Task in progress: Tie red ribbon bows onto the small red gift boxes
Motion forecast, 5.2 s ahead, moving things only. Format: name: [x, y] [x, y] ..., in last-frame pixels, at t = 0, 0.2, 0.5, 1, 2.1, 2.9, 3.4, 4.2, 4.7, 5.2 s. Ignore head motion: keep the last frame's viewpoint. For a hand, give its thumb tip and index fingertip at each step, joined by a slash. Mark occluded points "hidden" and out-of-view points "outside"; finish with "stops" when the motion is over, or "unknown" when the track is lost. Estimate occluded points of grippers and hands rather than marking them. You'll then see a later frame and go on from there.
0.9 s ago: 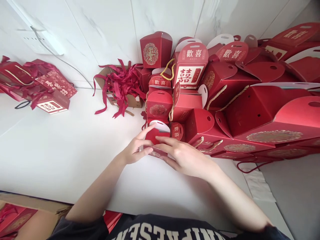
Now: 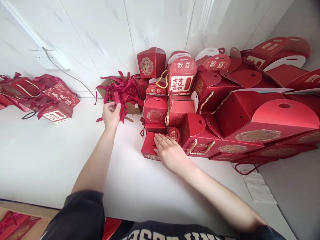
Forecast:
small red gift box with gold emblem: [153, 147] [153, 146] [152, 146] [154, 149] [156, 147] [150, 151] [148, 152] stops
red satin ribbon: [115, 103] [116, 101] [105, 98] [163, 124] [227, 173] [184, 187] [183, 190] [184, 190] [181, 190] [173, 165]
left hand: [121, 106]/[117, 105] [118, 99]/[117, 101] [105, 93]/[103, 92] [159, 132]/[160, 128] [152, 147]/[151, 142] [134, 144]/[140, 157] [141, 141]/[152, 146] [151, 142]/[153, 145] [144, 139]/[143, 143] [141, 152]/[139, 146]
right hand: [156, 148]/[154, 138] [156, 148]/[154, 138] [157, 148]/[154, 138] [166, 142]/[157, 138] [267, 140]/[263, 118] [171, 152]/[176, 162] [160, 146]/[163, 155] [161, 146]/[165, 154] [158, 144]/[157, 148] [146, 135]/[145, 137]

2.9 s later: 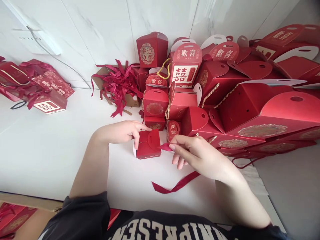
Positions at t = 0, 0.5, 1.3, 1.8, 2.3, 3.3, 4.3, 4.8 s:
small red gift box with gold emblem: [148, 144] [146, 146] [146, 145] [145, 145] [146, 145] [142, 147] stops
red satin ribbon: [184, 181] [181, 182] [182, 182] [180, 183] [172, 159] [171, 185] stops
left hand: [132, 137]/[138, 150] [140, 135]/[151, 139] [149, 136]/[152, 139] [143, 132]/[142, 137] [140, 145]/[137, 139] [132, 142]/[138, 132] [133, 136]/[135, 135] unknown
right hand: [171, 145]/[176, 156] [159, 140]/[162, 148] [160, 139]/[164, 147] [157, 138]/[156, 142] [145, 128]/[144, 130] [140, 134]/[140, 133] stops

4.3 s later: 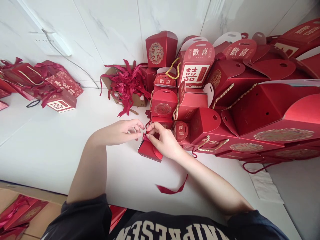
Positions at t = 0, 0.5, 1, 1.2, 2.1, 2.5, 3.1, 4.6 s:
small red gift box with gold emblem: [151, 147] [151, 147] [153, 145] [153, 145] [153, 148] [163, 148] [161, 154] [161, 154]
red satin ribbon: [180, 187] [180, 186] [168, 152] [169, 154] [167, 151] [172, 149] [165, 147] [168, 143]
right hand: [149, 135]/[148, 132] [149, 135]/[148, 133] [173, 142]/[170, 145] [174, 152]/[172, 151] [174, 151]/[175, 156] [182, 151]/[183, 153] [183, 150]/[188, 158] [191, 112]/[195, 113]

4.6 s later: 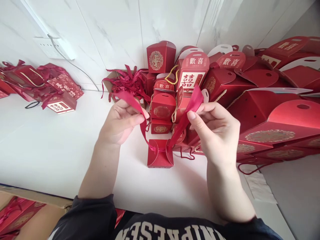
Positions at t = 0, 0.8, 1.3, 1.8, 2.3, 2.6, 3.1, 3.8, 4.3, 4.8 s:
small red gift box with gold emblem: [161, 153] [161, 153] [161, 153] [161, 153] [160, 153] [163, 155] [168, 157] stops
red satin ribbon: [167, 142] [165, 135] [166, 132] [161, 139] [175, 126] [177, 125] [178, 128] [183, 130] [173, 128] [167, 145]
left hand: [145, 118]/[142, 109] [171, 120]/[169, 123] [166, 117]/[168, 117] [165, 119]/[165, 119] [160, 163]/[169, 148] [163, 157]/[167, 146] [167, 156]/[174, 154] [172, 156]/[174, 154] [172, 156]/[173, 154] [172, 157]/[171, 156]
right hand: [189, 114]/[192, 115] [174, 118]/[173, 121] [171, 121]/[170, 130] [165, 129]/[164, 136] [180, 119]/[180, 129] [185, 111]/[184, 122] [184, 111]/[181, 120] [192, 116]/[187, 122] [176, 107]/[171, 114] [178, 151]/[175, 153]

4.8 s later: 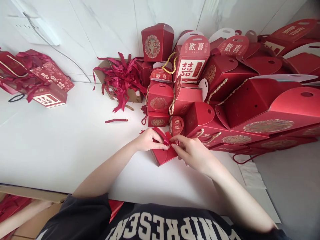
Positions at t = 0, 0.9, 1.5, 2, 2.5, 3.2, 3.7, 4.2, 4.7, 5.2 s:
small red gift box with gold emblem: [164, 150] [165, 151] [163, 151] [162, 153] [161, 155] [160, 156] [158, 154] [163, 156] [160, 149] [159, 149]
red satin ribbon: [164, 139] [166, 137] [176, 147] [161, 150] [146, 155] [161, 150] [159, 154] [168, 161] [156, 156] [157, 157]
left hand: [169, 150]/[168, 149] [168, 152]/[167, 151] [168, 146]/[161, 153] unknown
right hand: [175, 144]/[172, 146] [172, 139]/[169, 136] [169, 161]/[167, 163] [138, 165]/[137, 166] [159, 148]/[156, 143] [165, 152]/[173, 152] [168, 161]/[167, 164] [171, 147]/[165, 146] [164, 143]/[161, 144] [166, 144]/[163, 144]

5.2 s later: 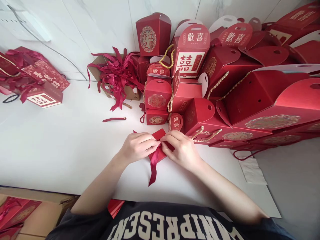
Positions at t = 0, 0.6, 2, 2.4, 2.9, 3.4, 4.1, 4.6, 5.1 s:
red satin ribbon: [155, 157] [155, 156] [172, 146] [165, 146] [163, 146] [158, 147] stops
left hand: [156, 143]/[157, 145] [156, 144]/[157, 146] [156, 145]/[157, 147] [156, 146]/[158, 146] [156, 146]/[159, 148] [154, 150]/[145, 148] [145, 150]/[137, 156] [148, 145]/[141, 151] [147, 149]/[138, 151]
right hand: [165, 142]/[161, 143] [166, 145]/[161, 144] [210, 151]/[201, 138] [166, 151]/[165, 143] [165, 146]/[163, 139] [167, 142]/[164, 138] [171, 141]/[171, 139] [168, 147]/[179, 154] [171, 141]/[178, 147]

